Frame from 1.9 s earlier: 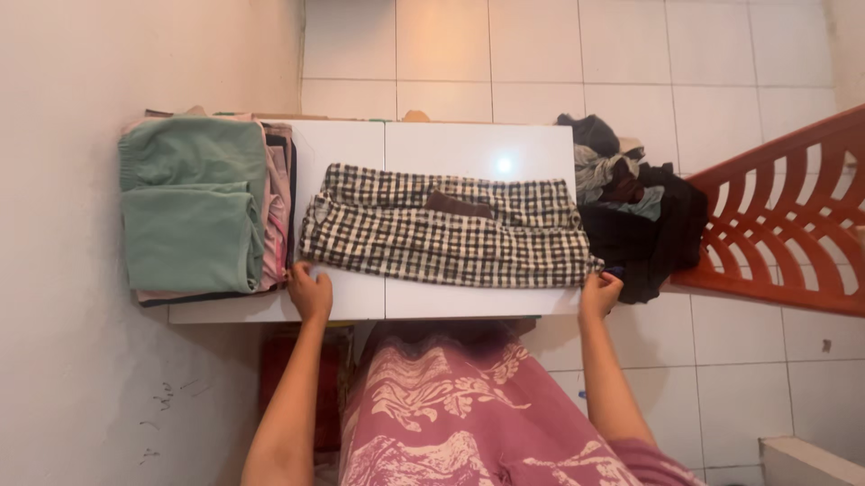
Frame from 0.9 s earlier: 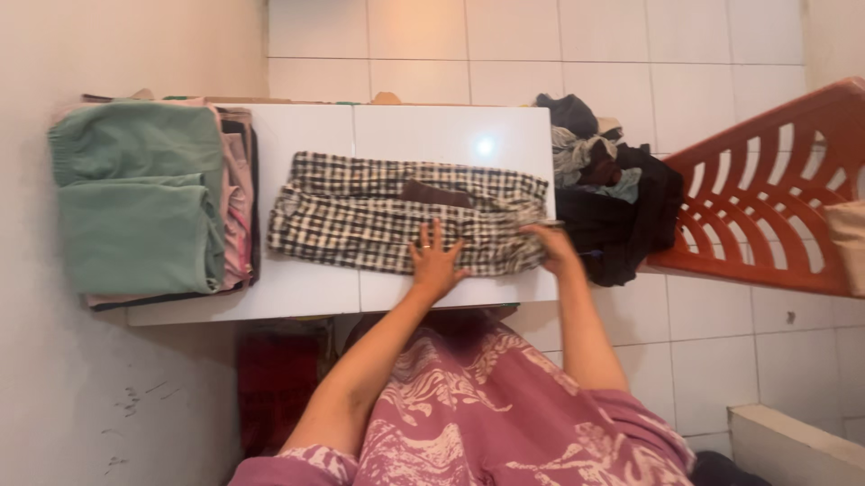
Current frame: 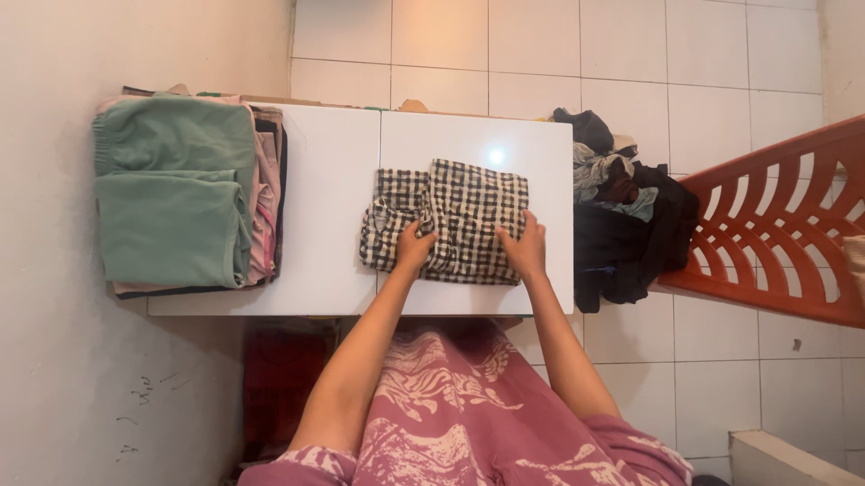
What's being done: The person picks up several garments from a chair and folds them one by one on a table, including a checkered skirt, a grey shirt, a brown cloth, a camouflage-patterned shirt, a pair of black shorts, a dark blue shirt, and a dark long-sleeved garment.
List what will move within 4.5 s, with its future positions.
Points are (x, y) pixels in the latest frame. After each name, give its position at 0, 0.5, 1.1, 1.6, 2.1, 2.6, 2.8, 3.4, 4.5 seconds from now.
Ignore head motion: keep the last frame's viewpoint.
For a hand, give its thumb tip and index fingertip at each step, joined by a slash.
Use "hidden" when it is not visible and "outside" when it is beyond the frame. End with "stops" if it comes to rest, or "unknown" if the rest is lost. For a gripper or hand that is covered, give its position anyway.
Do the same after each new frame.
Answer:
black-and-cream checkered garment: (449, 224) (447, 226) (420, 265) (360, 312) (184, 187) (31, 119) (158, 205) (156, 203) (120, 195)
left hand: (437, 233)/(432, 223) (418, 241)/(394, 219) (385, 261)/(419, 241) (362, 296)/(378, 274) (179, 181)/(198, 157) outside (126, 279)/(137, 260) (109, 285)/(66, 280) (6, 94)/(11, 69)
right hand: (498, 229)/(525, 210) (497, 243)/(525, 228) (428, 328)/(408, 286) (406, 343)/(407, 316) (297, 173)/(243, 207) (119, 146)/(121, 118) (222, 252)/(219, 234) (220, 224)/(236, 199) (141, 112)/(150, 102)

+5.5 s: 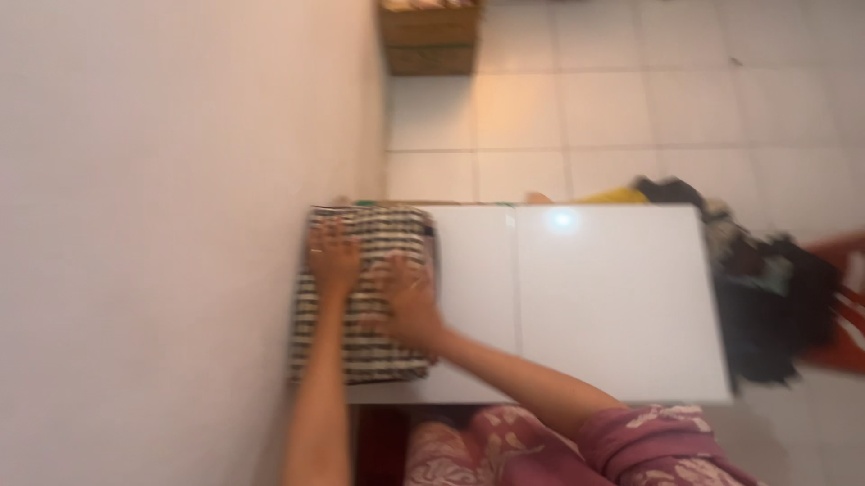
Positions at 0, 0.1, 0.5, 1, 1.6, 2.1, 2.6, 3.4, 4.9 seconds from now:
small grey-green garment: (773, 275) (773, 275) (773, 275) (773, 275) (773, 275) (776, 248) (852, 274) (683, 283) (530, 315)
left hand: (356, 238)/(336, 219) (350, 235)/(332, 214) (389, 237)/(365, 213) (697, 303)/(689, 267) (700, 323)/(706, 286) (687, 313)/(701, 286) outside/(840, 226) (620, 238)/(605, 253) (488, 324)/(462, 321)
right hand: (367, 320)/(375, 278) (376, 360)/(365, 323) (498, 330)/(509, 292) (734, 319)/(753, 308) (733, 272)/(739, 257) (805, 260)/(804, 257) outside (771, 214)/(737, 222) (578, 316)/(586, 314)

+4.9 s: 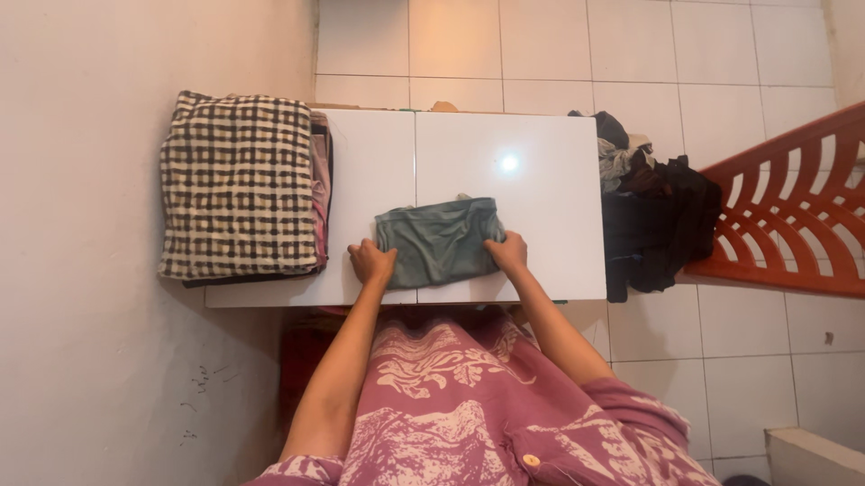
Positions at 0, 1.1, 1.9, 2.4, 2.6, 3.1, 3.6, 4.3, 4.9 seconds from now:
small grey-green garment: (439, 242) (399, 244) (237, 149) (212, 165) stops
dark brown shorts: (643, 175) (643, 175) (643, 175) (643, 175) (643, 175) (643, 175) (643, 175) (671, 187) (703, 187)
left hand: (395, 249)/(370, 245) (384, 235)/(383, 238) (205, 164)/(225, 158) (257, 171)/(197, 167) (450, 205)/(414, 167) (572, 246)/(554, 197) (591, 251)/(574, 204) (596, 255)/(581, 208) (611, 238)/(589, 217)
right hand: (484, 243)/(495, 242) (401, 246)/(395, 232) (400, 215)/(398, 222) (453, 227)/(449, 232) (506, 238)/(500, 244) (626, 254)/(618, 260) (658, 203)/(658, 192) (662, 213)/(662, 202) (729, 184)/(723, 181)

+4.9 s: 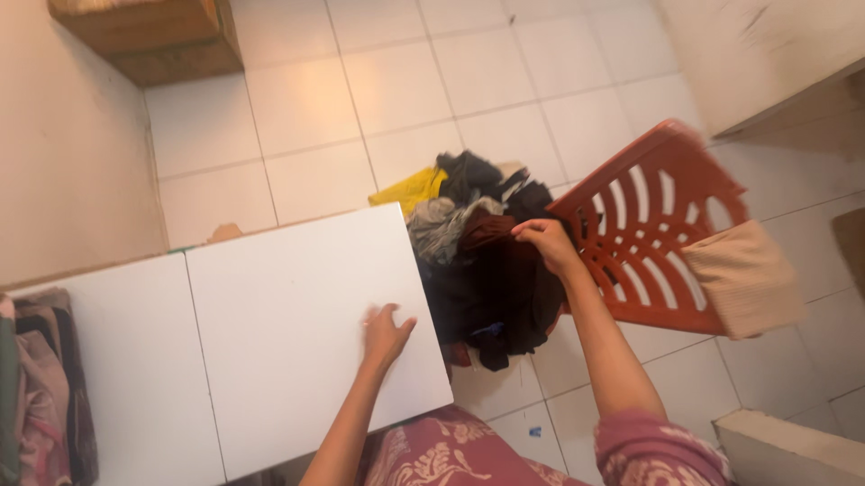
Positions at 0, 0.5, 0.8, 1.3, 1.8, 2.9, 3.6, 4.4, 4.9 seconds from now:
dark brown shorts: (495, 246) (340, 358) (221, 417) (117, 460) outside (54, 378) (221, 389) (214, 366) outside
left hand: (419, 320)/(396, 299) (345, 324)/(360, 295) (217, 413)/(224, 372) outside outside outside (208, 444)/(198, 420) (180, 358)/(175, 354) outside
right hand: (521, 234)/(516, 231) (359, 322)/(347, 289) (241, 358)/(242, 338) (214, 355)/(212, 301) outside (165, 308)/(158, 302) (295, 395)/(288, 388) (235, 360)/(238, 353) outside

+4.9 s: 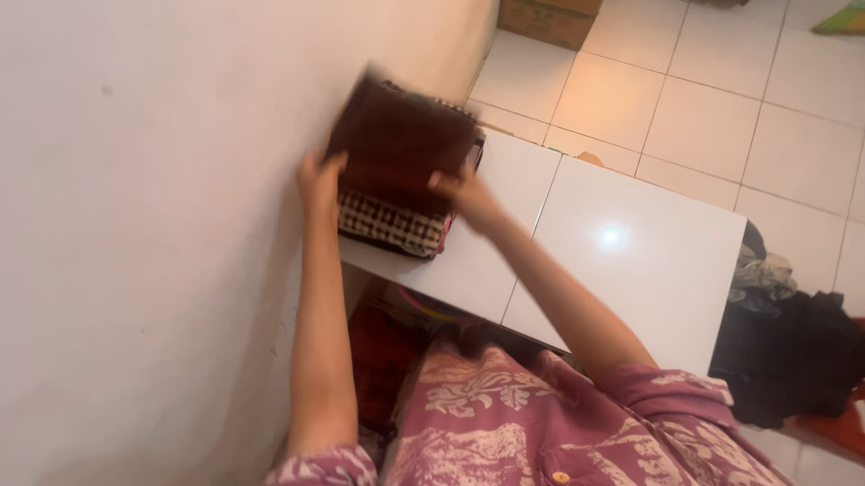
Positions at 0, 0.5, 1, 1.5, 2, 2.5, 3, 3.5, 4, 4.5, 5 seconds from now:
dark brown shorts: (401, 146) (370, 191) stops
camouflage-patterned shirt: (760, 277) (760, 277) (760, 277) (760, 277) (765, 249) (834, 252) outside (641, 285) (634, 264) (690, 119) (588, 251)
left hand: (343, 157)/(332, 149) (352, 187)/(325, 177) (610, 277)/(605, 248) (666, 342)/(666, 278) (684, 352)/(676, 279) (671, 346)/(669, 274) (802, 306)/(809, 271) (637, 237)/(630, 232) (565, 196)/(586, 186) (518, 1)/outside (448, 301)/(442, 282)
right hand: (430, 178)/(439, 158) (449, 216)/(454, 198) (615, 293)/(607, 292) (715, 329)/(708, 328) (700, 265)/(699, 257) (839, 284)/(846, 288) outside (641, 252)/(628, 245) (739, 236)/(740, 230) outside (685, 377)/(691, 367)

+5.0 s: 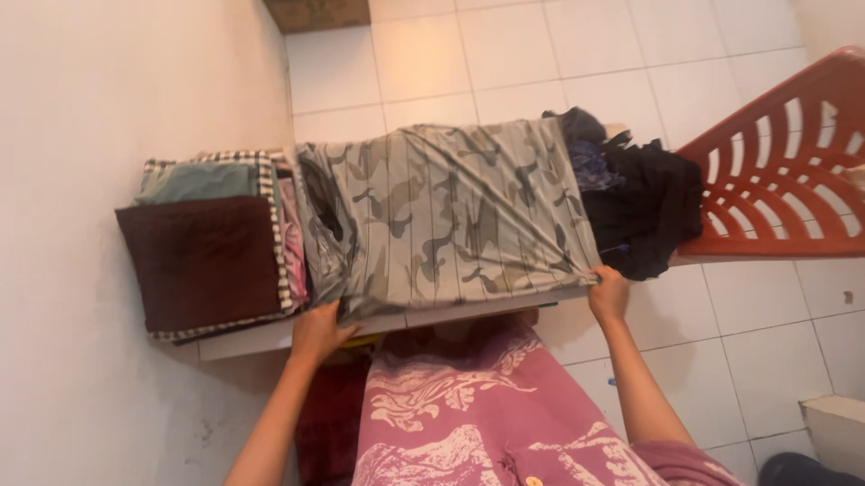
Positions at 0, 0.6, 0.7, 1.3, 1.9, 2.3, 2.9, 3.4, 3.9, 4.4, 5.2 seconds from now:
camouflage-patterned shirt: (446, 220) (461, 237) (466, 240) (450, 194) (459, 192) (462, 190) (468, 203) (474, 223) (546, 204) (478, 226) (456, 237)
left hand: (352, 325)/(338, 309) (341, 395)/(337, 389) (341, 381)/(342, 377) (349, 264)/(329, 254) (357, 139)/(331, 139) (341, 128)/(335, 125) (357, 255)/(369, 246) (365, 284)/(369, 283) (479, 251)/(459, 225) (402, 239)/(413, 244) (414, 249)/(410, 255)
right hand: (588, 280)/(589, 270) (658, 292)/(651, 289) (658, 280)/(650, 277) (599, 202)/(607, 207) (579, 127)/(558, 153) (585, 121)/(575, 126) (618, 189)/(615, 187) (595, 192)/(572, 208) (692, 162)/(679, 160) (451, 249)/(461, 211) (425, 276)/(418, 247)

